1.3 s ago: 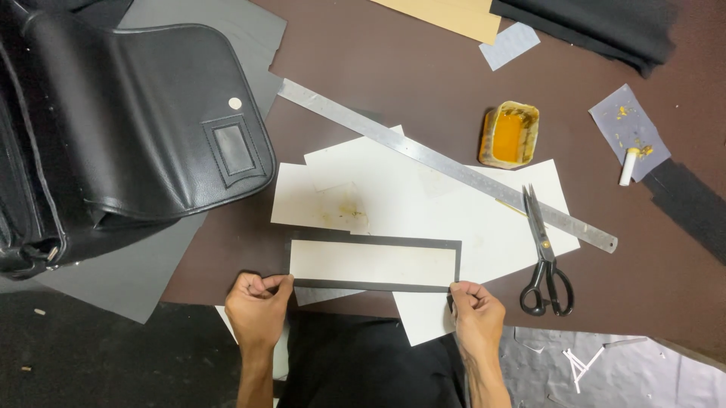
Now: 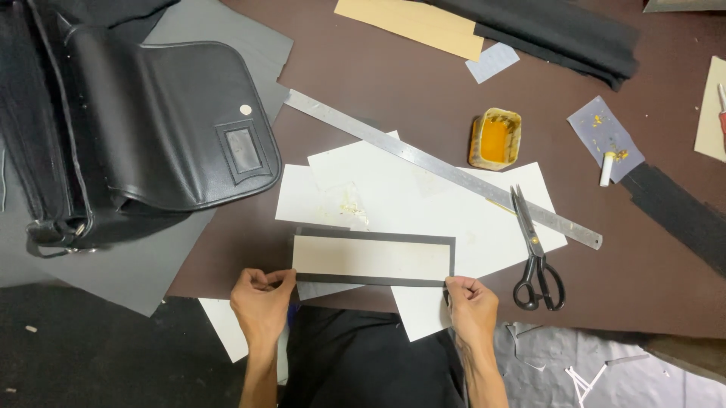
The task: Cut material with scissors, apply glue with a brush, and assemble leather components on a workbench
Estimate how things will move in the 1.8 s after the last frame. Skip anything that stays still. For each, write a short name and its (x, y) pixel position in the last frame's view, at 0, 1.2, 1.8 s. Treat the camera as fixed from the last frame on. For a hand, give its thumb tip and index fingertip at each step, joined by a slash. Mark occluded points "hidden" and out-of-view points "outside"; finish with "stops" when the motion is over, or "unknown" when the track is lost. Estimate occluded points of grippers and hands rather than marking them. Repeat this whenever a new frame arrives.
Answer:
left hand: (290, 275)/(270, 288) (292, 274)/(273, 287) (292, 279)/(311, 257)

